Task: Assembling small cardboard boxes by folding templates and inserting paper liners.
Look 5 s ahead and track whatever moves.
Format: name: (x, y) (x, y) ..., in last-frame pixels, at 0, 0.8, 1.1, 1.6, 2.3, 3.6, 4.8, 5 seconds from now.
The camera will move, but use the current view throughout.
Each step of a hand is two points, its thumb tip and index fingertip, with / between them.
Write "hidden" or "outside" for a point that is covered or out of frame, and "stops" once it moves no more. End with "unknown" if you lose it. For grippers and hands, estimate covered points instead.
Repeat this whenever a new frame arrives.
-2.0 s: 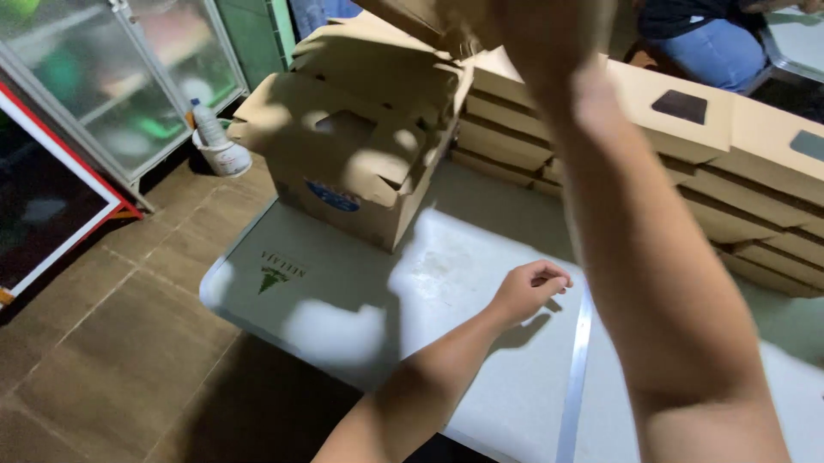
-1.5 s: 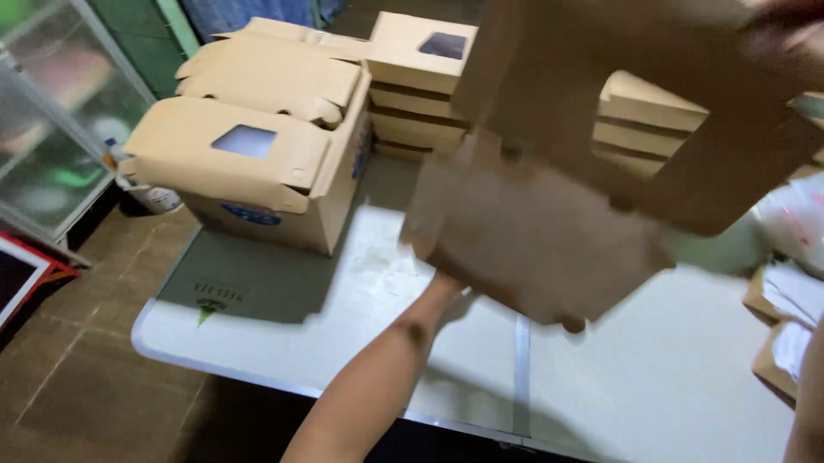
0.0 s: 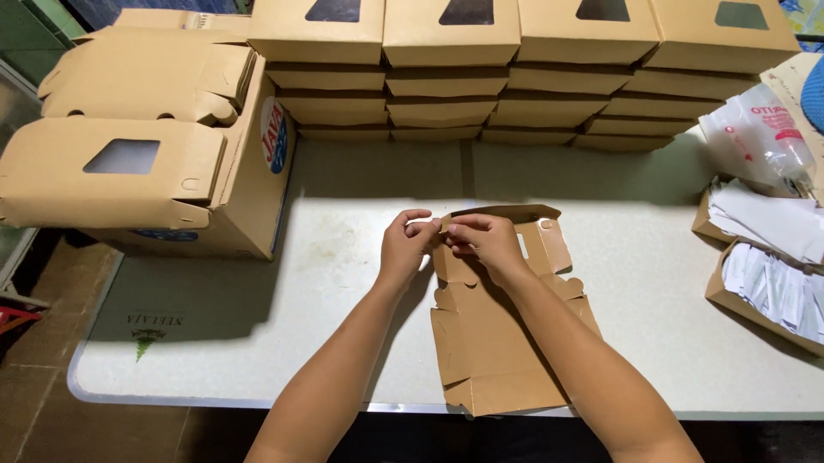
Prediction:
left hand: (438, 223)/(430, 216) (442, 223)/(437, 226) (441, 225)/(433, 223) (450, 229)/(443, 208) (438, 232)/(439, 230) (440, 232)/(442, 218) (535, 210)/(532, 223) (532, 211)/(523, 214)
right hand: (449, 230)/(450, 223) (450, 229)/(448, 224) (451, 231)/(447, 227) (449, 233)/(445, 231) (448, 230)/(445, 224) (554, 206)/(566, 185) (545, 221)/(543, 210) (546, 220)/(542, 210)

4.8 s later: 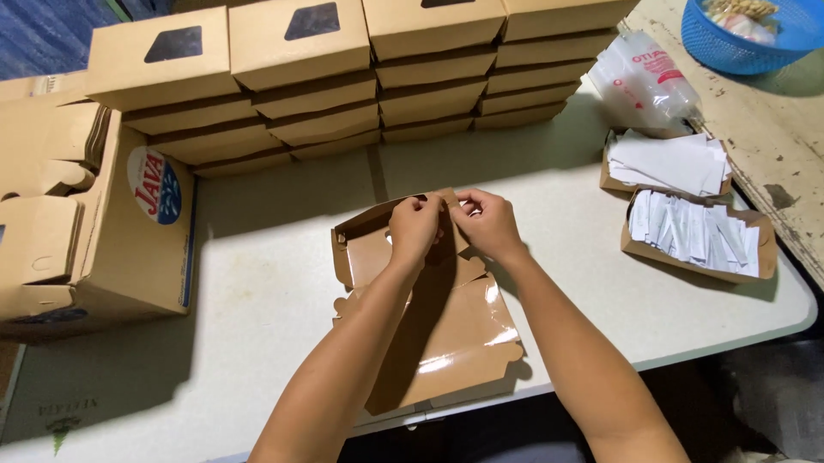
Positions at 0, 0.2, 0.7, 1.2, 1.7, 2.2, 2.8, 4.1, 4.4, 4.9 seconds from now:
brown cardboard box template with window: (431, 302) (428, 301) (424, 298) (424, 301) (423, 301) (423, 304) (428, 307) (408, 271) (418, 243) (421, 238)
left hand: (438, 203)/(440, 217) (433, 205)/(427, 210) (441, 211)/(441, 209) (441, 211)/(441, 211) (428, 206)/(432, 208) (423, 209)/(427, 211) (426, 206)/(430, 210) (344, 225)/(342, 208) (332, 226)/(341, 214) (346, 229)/(352, 220)
right hand: (453, 211)/(450, 201) (453, 210)/(449, 201) (449, 204)/(449, 206) (449, 207)/(449, 208) (440, 201)/(434, 201) (439, 206)/(437, 204) (428, 224)/(429, 210) (438, 203)/(446, 182) (467, 182)/(479, 168) (428, 226)/(439, 209)

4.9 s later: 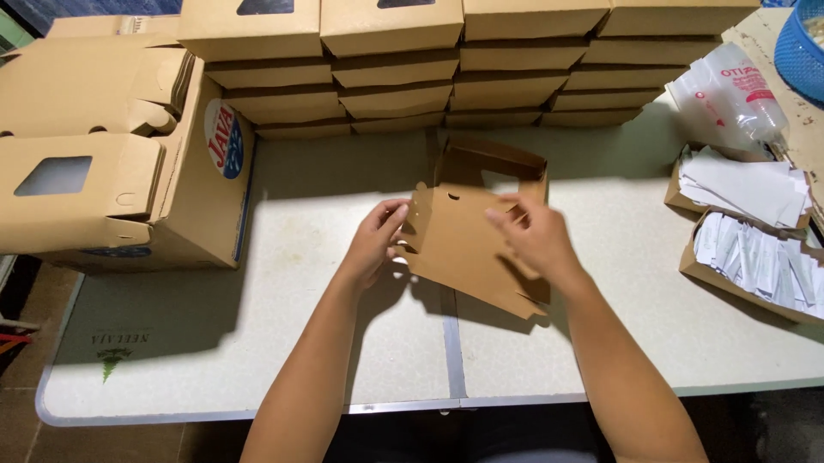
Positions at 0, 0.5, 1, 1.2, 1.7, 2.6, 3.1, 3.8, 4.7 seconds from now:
brown cardboard box template with window: (476, 229) (509, 227) (473, 202) (473, 198) (461, 207) (476, 204) (482, 204) (485, 213) (492, 220)
left hand: (404, 210)/(408, 202) (451, 244)/(462, 234) (421, 210)/(446, 224) (414, 211)/(430, 216) (421, 214)/(435, 219) (442, 218)/(442, 227) (444, 217)/(444, 225) (451, 221)/(443, 194) (462, 229)/(453, 213)
right hand: (487, 218)/(498, 203) (470, 238)/(469, 236) (453, 245)/(452, 237) (449, 240)/(452, 234) (456, 237)/(457, 227) (466, 234)/(472, 228) (483, 227)/(486, 224) (470, 226)/(475, 213) (479, 231)/(482, 221)

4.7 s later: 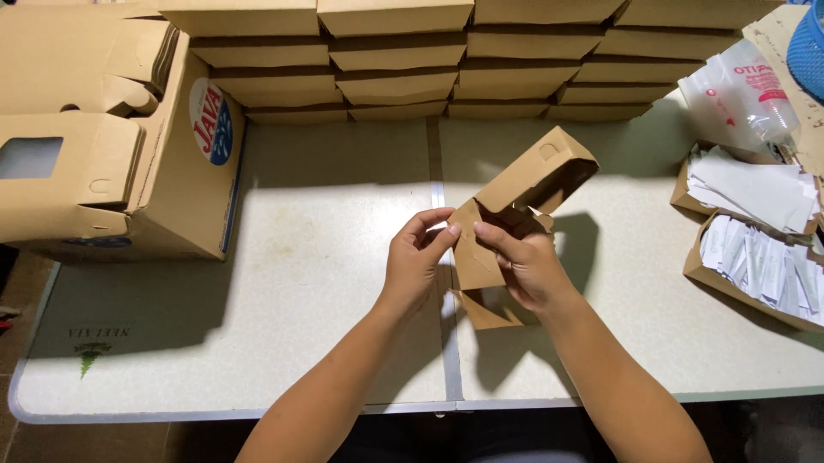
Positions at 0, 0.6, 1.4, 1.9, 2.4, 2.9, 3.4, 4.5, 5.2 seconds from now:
brown cardboard box template with window: (496, 219) (508, 214) (501, 220) (499, 221) (502, 222) (498, 214) (497, 210) (419, 215) (493, 289)
left hand: (464, 228)/(455, 210) (477, 246)/(474, 254) (450, 235)/(438, 247) (454, 229)/(442, 240) (453, 228)/(446, 235) (451, 226)/(441, 233) (464, 231)/(442, 210) (320, 180)/(376, 171) (456, 244)/(444, 178)
right hand: (481, 230)/(484, 219) (507, 204)/(514, 203) (478, 229)/(481, 239) (474, 234)/(479, 236) (476, 225)/(479, 238) (485, 217)/(470, 225) (473, 218)/(479, 232) (468, 265)/(475, 271) (486, 247)/(469, 220)

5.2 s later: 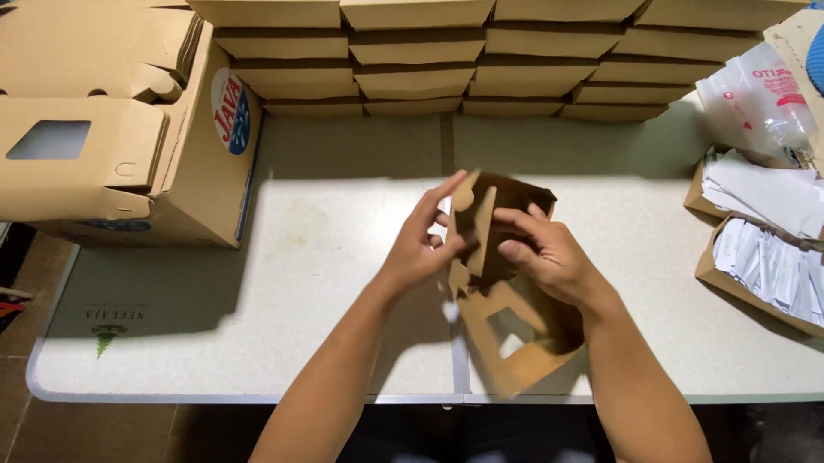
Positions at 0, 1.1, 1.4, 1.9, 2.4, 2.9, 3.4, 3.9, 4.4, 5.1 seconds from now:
brown cardboard box template with window: (505, 283) (494, 253) (494, 254) (497, 257) (492, 253) (516, 240) (511, 237) (506, 236) (508, 233) (519, 200)
left hand: (469, 237)/(459, 171) (458, 214)/(444, 223) (465, 218)/(444, 223) (470, 220)/(463, 202) (461, 212)/(449, 205) (489, 247)/(486, 236) (473, 229)/(463, 234) (473, 226)/(463, 232) (468, 222)/(464, 221) (483, 241)/(464, 202)
right hand: (499, 241)/(482, 214) (493, 227)/(477, 231) (486, 231)/(474, 225) (484, 235)/(478, 223) (480, 256)/(476, 220) (513, 219)/(515, 198) (498, 230)/(504, 202) (492, 237)/(500, 212) (502, 227)/(502, 224) (480, 242)/(484, 235)

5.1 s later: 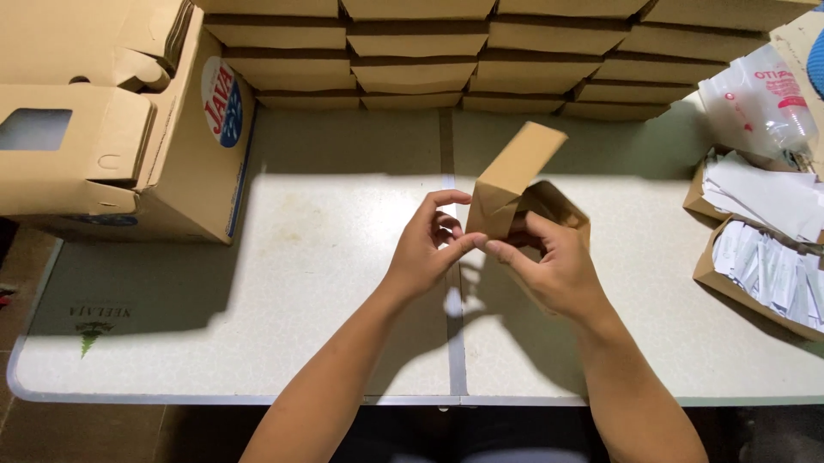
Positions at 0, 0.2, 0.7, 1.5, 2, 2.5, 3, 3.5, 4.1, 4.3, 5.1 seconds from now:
brown cardboard box template with window: (521, 199) (519, 188) (455, 193) (464, 202) (470, 205) (453, 203) (450, 198) (452, 197) (459, 204) stops
white paper liner: (766, 193) (766, 193) (766, 193) (766, 193) (766, 193) (766, 193) (766, 193) (782, 185) (700, 140) (482, 193) (465, 250)
left hand: (482, 240)/(464, 200) (422, 219)/(421, 181) (395, 177)/(382, 164) (415, 188)/(416, 185) (415, 192)/(424, 206) (412, 192)/(412, 205) (413, 190)/(412, 205) (418, 190)/(416, 206) stops
right hand: (481, 242)/(485, 235) (502, 258)/(501, 253) (501, 240)/(493, 241) (520, 194)/(544, 184) (516, 190)/(512, 195) (590, 162)/(599, 147) (767, 201)/(783, 183) (787, 201)/(774, 204) (691, 184)/(685, 179) (508, 232)/(496, 230) (497, 250)/(484, 237)

